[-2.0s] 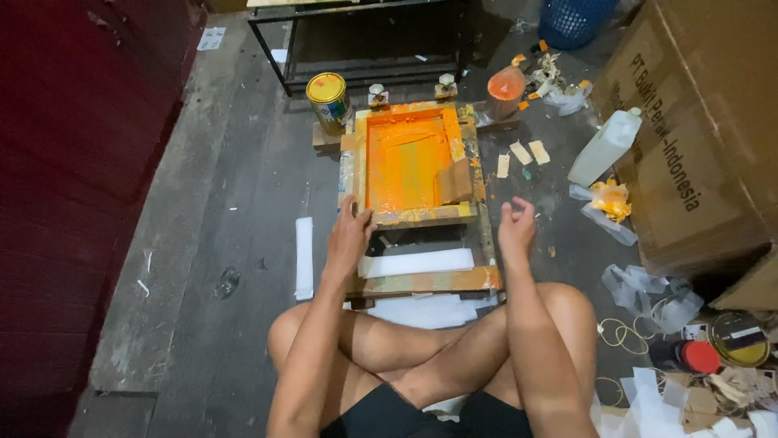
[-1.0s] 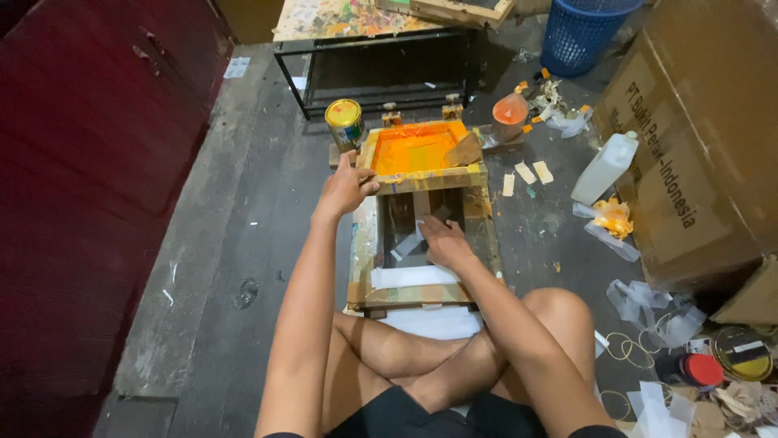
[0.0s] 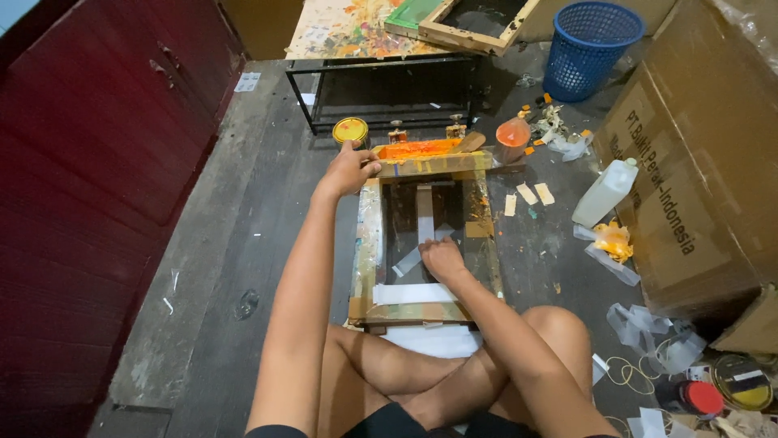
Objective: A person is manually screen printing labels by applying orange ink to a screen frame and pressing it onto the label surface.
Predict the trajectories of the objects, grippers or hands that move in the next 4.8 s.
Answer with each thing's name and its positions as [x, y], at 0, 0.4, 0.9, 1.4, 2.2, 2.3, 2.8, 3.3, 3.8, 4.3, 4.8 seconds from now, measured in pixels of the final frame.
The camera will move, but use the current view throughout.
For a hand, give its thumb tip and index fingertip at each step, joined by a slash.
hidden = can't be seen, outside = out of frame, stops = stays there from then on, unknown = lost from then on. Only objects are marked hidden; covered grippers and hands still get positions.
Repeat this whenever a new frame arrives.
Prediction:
wooden screen frame with orange ink: [425, 156] [425, 160] [431, 182] [431, 201] [424, 188] stops
white label strip: [425, 215] [422, 233] [384, 306] [347, 334] [264, 267] [267, 262] [287, 252] [291, 249] [298, 252] [308, 259] [321, 261]
left hand: [379, 167]/[377, 162] [379, 176]/[376, 171] [383, 228]/[382, 217] [388, 262]/[385, 256] [291, 293]/[296, 292] [288, 294]/[294, 291] [299, 295]/[295, 288] [307, 295]/[300, 284] [311, 293]/[295, 277] [317, 295]/[297, 283] [315, 291]/[299, 277]
right hand: [429, 249]/[425, 249] [430, 261]/[426, 263] [429, 325]/[419, 317] [421, 359]/[410, 349] [310, 252]/[302, 250] [300, 244]/[295, 240] [302, 232]/[299, 230] [301, 226]/[300, 226] [299, 224]/[302, 223] [307, 229]/[306, 224] [301, 225]/[299, 215]

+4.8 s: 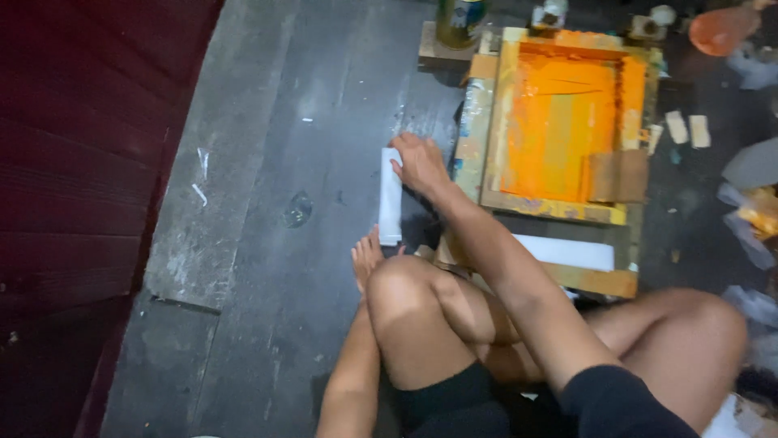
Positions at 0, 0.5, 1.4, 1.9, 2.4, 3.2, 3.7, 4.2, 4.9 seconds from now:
wooden screen frame with orange ink: [565, 127] [565, 127] [565, 127] [565, 127] [566, 137] [580, 134] [591, 141] [599, 139] [599, 135]
white label strip: hidden hidden hidden hidden [625, 281] [546, 246] [545, 254] [573, 247] [552, 216]
left hand: [397, 244]/[377, 224] [376, 245]/[362, 227] [538, 282]/[538, 258] [529, 273]/[534, 248] [542, 227]/[565, 211] [553, 224]/[578, 200] [563, 215]/[590, 189] [576, 203]/[593, 180] [577, 195]/[592, 173]
right hand: [393, 162]/[393, 148] [541, 270]/[546, 254] [567, 260]/[569, 264] [579, 264]/[582, 267] [571, 269]/[575, 271] [558, 263]/[562, 257] [565, 224]/[564, 222] [575, 292]/[565, 261] [552, 241]/[544, 214]

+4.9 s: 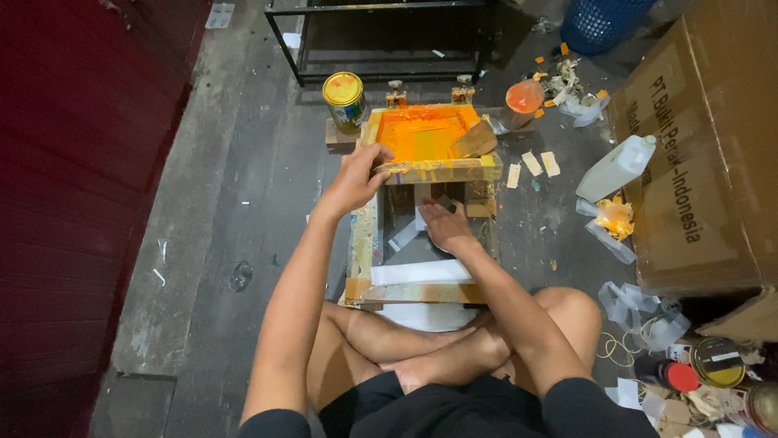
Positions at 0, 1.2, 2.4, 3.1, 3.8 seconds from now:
wooden screen frame with orange ink: [430, 141] [429, 177] stops
wooden squeegee: [474, 140] [474, 140] [433, 198] [424, 161] [432, 215]
left hand: [389, 176]/[390, 159] [396, 246]/[402, 230] [422, 198]/[421, 193] [414, 143]/[417, 139] [417, 214]/[419, 217]
right hand: [426, 225]/[420, 207] [475, 240]/[479, 240] [439, 197]/[438, 192] [426, 144]/[419, 140] [439, 218]/[428, 219]

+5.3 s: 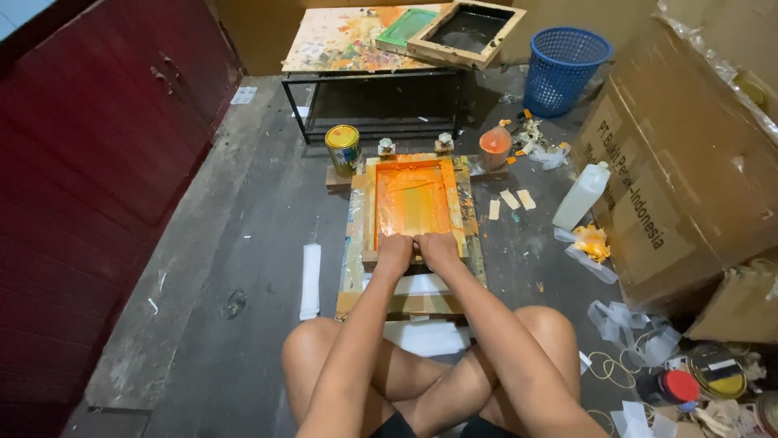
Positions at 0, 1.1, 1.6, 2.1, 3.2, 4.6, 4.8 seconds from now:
wooden squeegee: [416, 246] [411, 240] [411, 201] [409, 173] [414, 229] stops
left hand: [403, 248]/[406, 251] [405, 246]/[406, 247] [404, 203]/[407, 198] [402, 179]/[404, 175] [403, 231]/[404, 233] stops
right hand: [425, 243]/[419, 249] [428, 241]/[420, 242] [426, 205]/[412, 201] [414, 170]/[408, 173] [426, 236]/[415, 229] stops

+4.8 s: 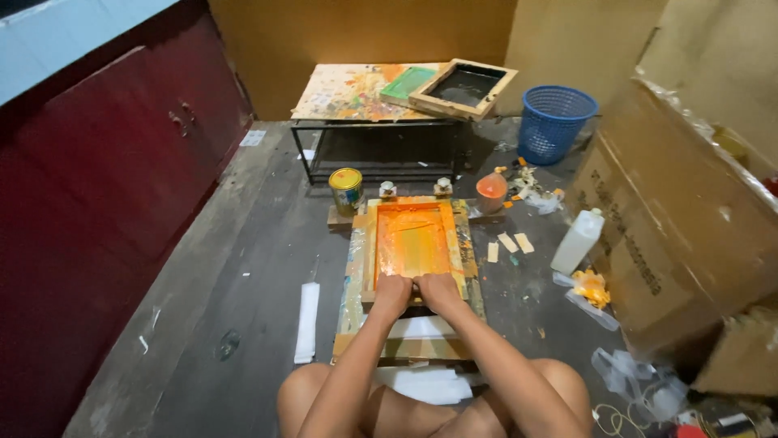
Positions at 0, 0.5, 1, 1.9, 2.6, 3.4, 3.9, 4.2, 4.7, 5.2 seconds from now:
wooden squeegee: [416, 285] [412, 285] [408, 234] [412, 277] [413, 298] [413, 303] [413, 305] [411, 305] [408, 290] [407, 235]
left hand: [402, 287]/[405, 290] [401, 294]/[401, 290] [400, 236]/[405, 229] [401, 278]/[402, 280] [399, 305]/[400, 305] [401, 309]/[400, 308] [406, 321]/[403, 310] [404, 318]/[405, 309] [400, 301]/[400, 294] [402, 235]/[407, 233]
right hand: [423, 288]/[420, 288] [426, 290]/[422, 291] [415, 234]/[405, 230] [423, 278]/[411, 276] [422, 302]/[415, 302] [422, 307]/[415, 304] [426, 315]/[417, 305] [423, 308]/[414, 303] [423, 299]/[417, 295] [411, 235]/[407, 236]

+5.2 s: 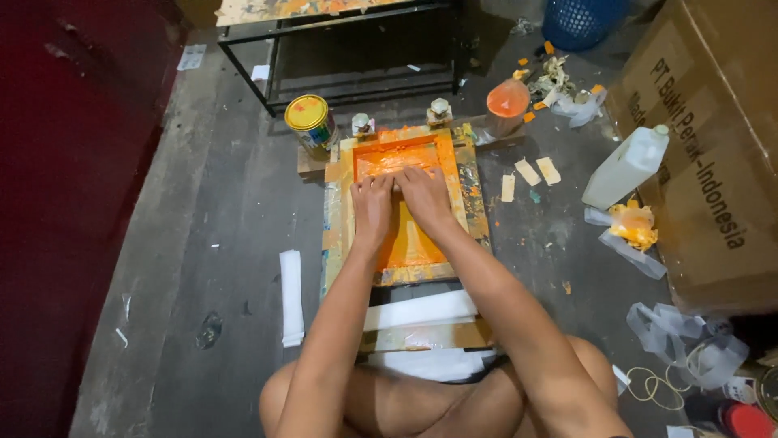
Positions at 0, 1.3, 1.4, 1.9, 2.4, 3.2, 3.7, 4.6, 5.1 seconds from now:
wooden squeegee: [396, 185] [411, 258] [412, 264] [412, 272] [410, 274] [412, 277] [405, 257] [400, 181] [411, 233]
left hand: [390, 187]/[396, 183] [396, 269]/[397, 263] [398, 275]/[398, 268] [398, 285]/[396, 277] [397, 288]/[394, 282] [406, 288]/[406, 282] [397, 268]/[397, 261] [389, 182]/[396, 182] [400, 238]/[403, 239]
right hand: [402, 184]/[398, 186] [429, 265]/[416, 257] [430, 272]/[417, 261] [426, 277]/[417, 270] [427, 278]/[419, 272] [433, 281]/[416, 269] [430, 261]/[419, 260] [410, 179]/[397, 180] [427, 245]/[410, 232]

